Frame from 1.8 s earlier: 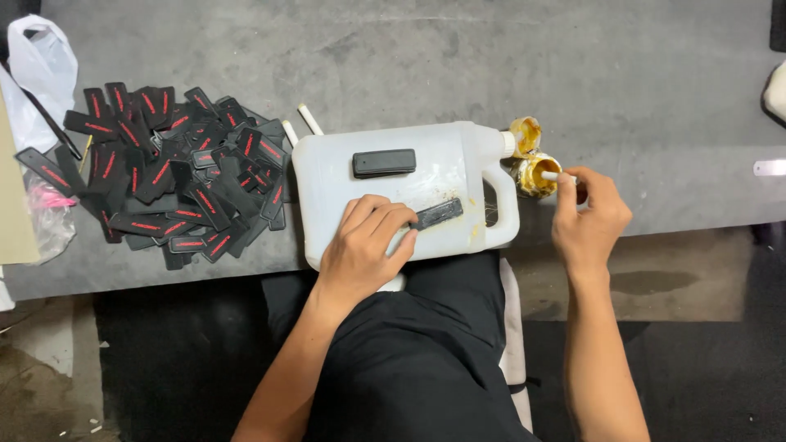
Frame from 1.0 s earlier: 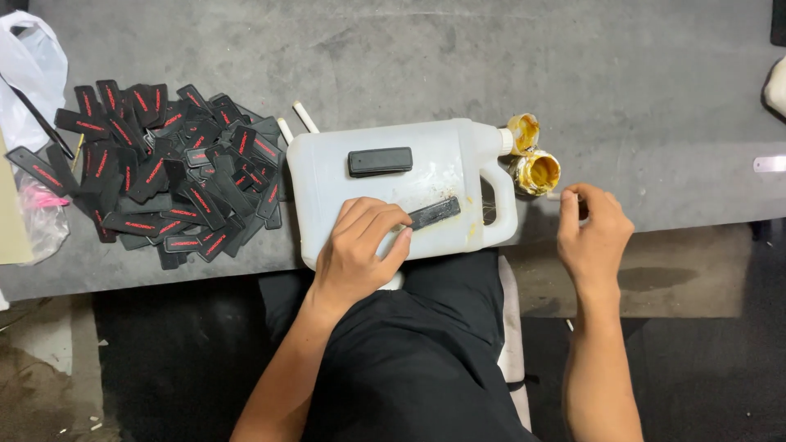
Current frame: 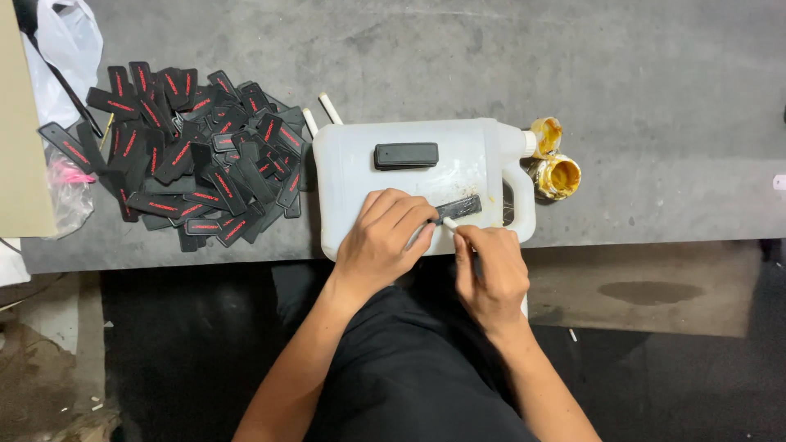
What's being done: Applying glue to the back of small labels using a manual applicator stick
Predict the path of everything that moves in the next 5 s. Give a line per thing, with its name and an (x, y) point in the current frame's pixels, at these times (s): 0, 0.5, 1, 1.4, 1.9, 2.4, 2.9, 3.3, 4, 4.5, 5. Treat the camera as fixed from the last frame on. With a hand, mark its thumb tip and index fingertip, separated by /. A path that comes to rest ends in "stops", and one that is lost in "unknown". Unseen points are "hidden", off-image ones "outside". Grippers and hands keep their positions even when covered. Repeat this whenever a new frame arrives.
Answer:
white applicator stick: (453, 226) (474, 208) (464, 205) (487, 221) (504, 235) (534, 236) (544, 243) (582, 232) (566, 175) (638, 173) (743, 195)
black rectangular label: (457, 209) (452, 213) (451, 214) (457, 212) (456, 212) (443, 232) (451, 218) (457, 208) stops
left hand: (434, 221)/(435, 217) (432, 222)/(433, 215) (434, 222)/(434, 215) (433, 222)/(433, 216) (437, 225)/(435, 213) (446, 220)/(460, 220) (480, 200)/(498, 201) (439, 216)/(443, 205) (433, 214)/(430, 195) (431, 216)/(429, 196) (426, 220)/(427, 201)
right hand: (461, 228)/(459, 226) (478, 211)/(474, 210) (472, 205)/(470, 203) (494, 220)/(491, 220) (519, 237)/(512, 236) (558, 238)/(555, 231) (565, 247)/(559, 237) (593, 238)/(589, 226) (577, 175)/(579, 174) (655, 180)/(655, 175) (775, 204)/(763, 201)

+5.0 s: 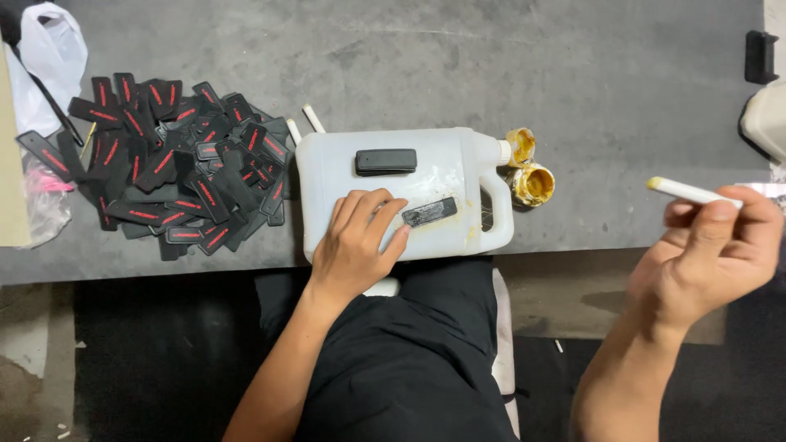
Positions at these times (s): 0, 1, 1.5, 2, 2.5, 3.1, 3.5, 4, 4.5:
white applicator stick: (693, 194) (442, 216) (443, 204) (462, 201) (458, 212) (464, 203) (460, 216) (463, 216) (516, 223)
left hand: (404, 224)/(404, 204) (409, 223)/(402, 210) (406, 222)/(401, 211) (408, 223)/(401, 212) (408, 221)/(401, 212) (411, 222)/(403, 209) (413, 222)/(405, 209) (412, 222)/(405, 209) (412, 225)/(413, 218)
right hand: (719, 201)/(710, 199) (449, 218)/(449, 216) (454, 203)/(455, 201) (471, 200)/(470, 200) (468, 214)/(466, 216) (477, 205)/(470, 206) (469, 226)/(462, 225) (468, 226)/(464, 225) (535, 234)/(535, 230)

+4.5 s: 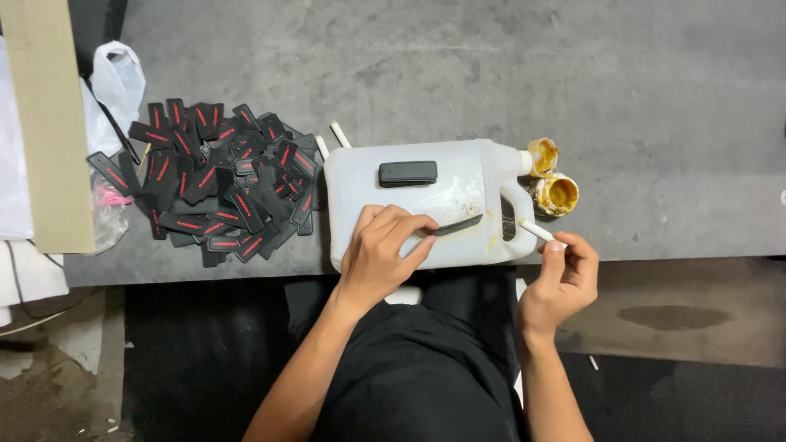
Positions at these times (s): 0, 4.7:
white applicator stick: (539, 232) (588, 170)
left hand: (434, 233)/(435, 226) (383, 28)/(387, 21)
right hand: (558, 242)/(559, 239) (593, 182)/(608, 171)

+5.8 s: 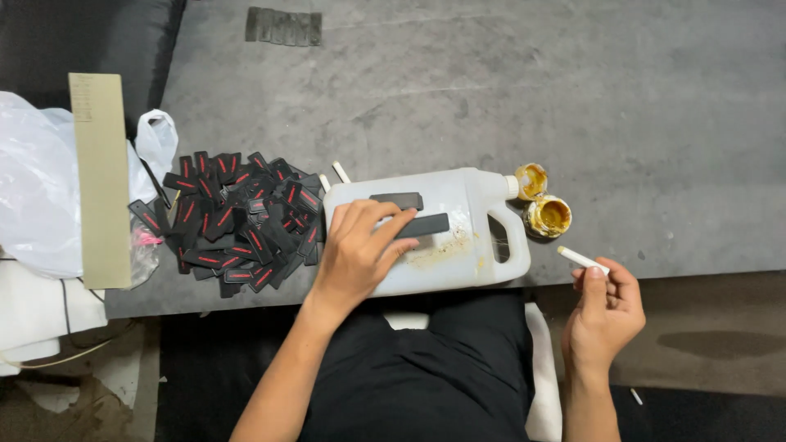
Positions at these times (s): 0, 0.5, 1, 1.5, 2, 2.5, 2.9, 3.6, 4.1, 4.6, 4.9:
white applicator stick: (582, 260) (575, 218) (565, 212) (631, 212) (671, 212) (436, 246) (425, 256) (421, 242) (446, 231) (436, 241) (437, 239)
black rectangular label: (421, 226) (440, 242) (439, 244) (435, 245) stops
left hand: (417, 240)/(411, 212) (430, 251)/(428, 238) (427, 253)/(424, 238) (419, 260)/(414, 243) (421, 262)/(412, 244) (415, 255)/(409, 248) (410, 253)/(405, 251) (404, 250)/(397, 254) (405, 249)/(399, 252) stops
right hand: (597, 268)/(601, 261) (577, 219)/(584, 214) (584, 209)/(584, 210) (649, 222)/(653, 216) (692, 222)/(697, 212) (446, 250)/(442, 245) (432, 262)/(428, 260) (432, 246)/(426, 246) (458, 234)/(454, 232) (448, 242)/(443, 241) (449, 242)/(443, 241)

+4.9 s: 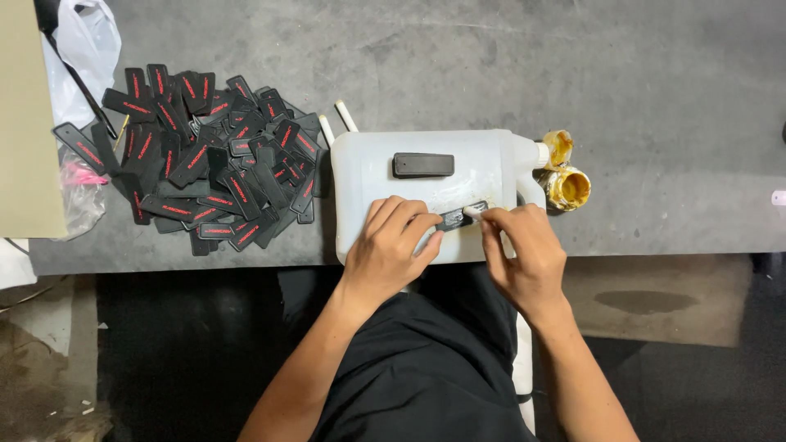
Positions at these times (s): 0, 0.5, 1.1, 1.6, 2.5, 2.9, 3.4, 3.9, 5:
white applicator stick: (474, 214) (498, 210) (500, 218) (479, 226) (450, 230) (457, 222) (460, 226) (448, 219) (442, 216)
left hand: (441, 225)/(437, 223) (440, 224)/(439, 222) (443, 225)/(438, 222) (441, 224)/(437, 222) (409, 218)/(428, 207) (400, 216)/(421, 200) stops
right hand: (487, 218)/(482, 217) (517, 210)/(509, 212) (518, 217)/(508, 220) (491, 235)/(484, 233) (462, 240)/(456, 238) (475, 230)/(465, 226) (479, 231)/(467, 229) (467, 225)/(456, 225) (459, 218)/(449, 218)

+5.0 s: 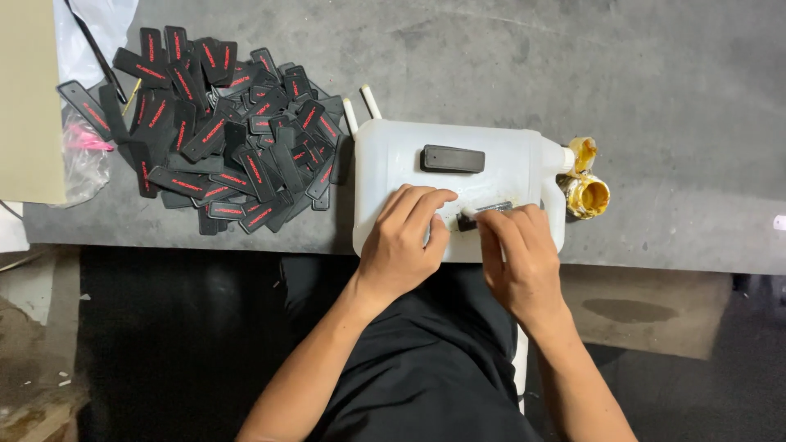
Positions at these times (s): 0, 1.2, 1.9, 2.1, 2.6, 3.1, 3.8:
white applicator stick: (470, 215) (467, 219) (484, 240) (508, 231) (513, 213) (527, 208) (502, 225)
right hand: (488, 218)/(478, 217) (484, 226)/(476, 226) (501, 245)/(493, 242) (523, 240)/(522, 231) (527, 221)/(522, 216) (547, 212)/(540, 209) (517, 231)/(512, 228)

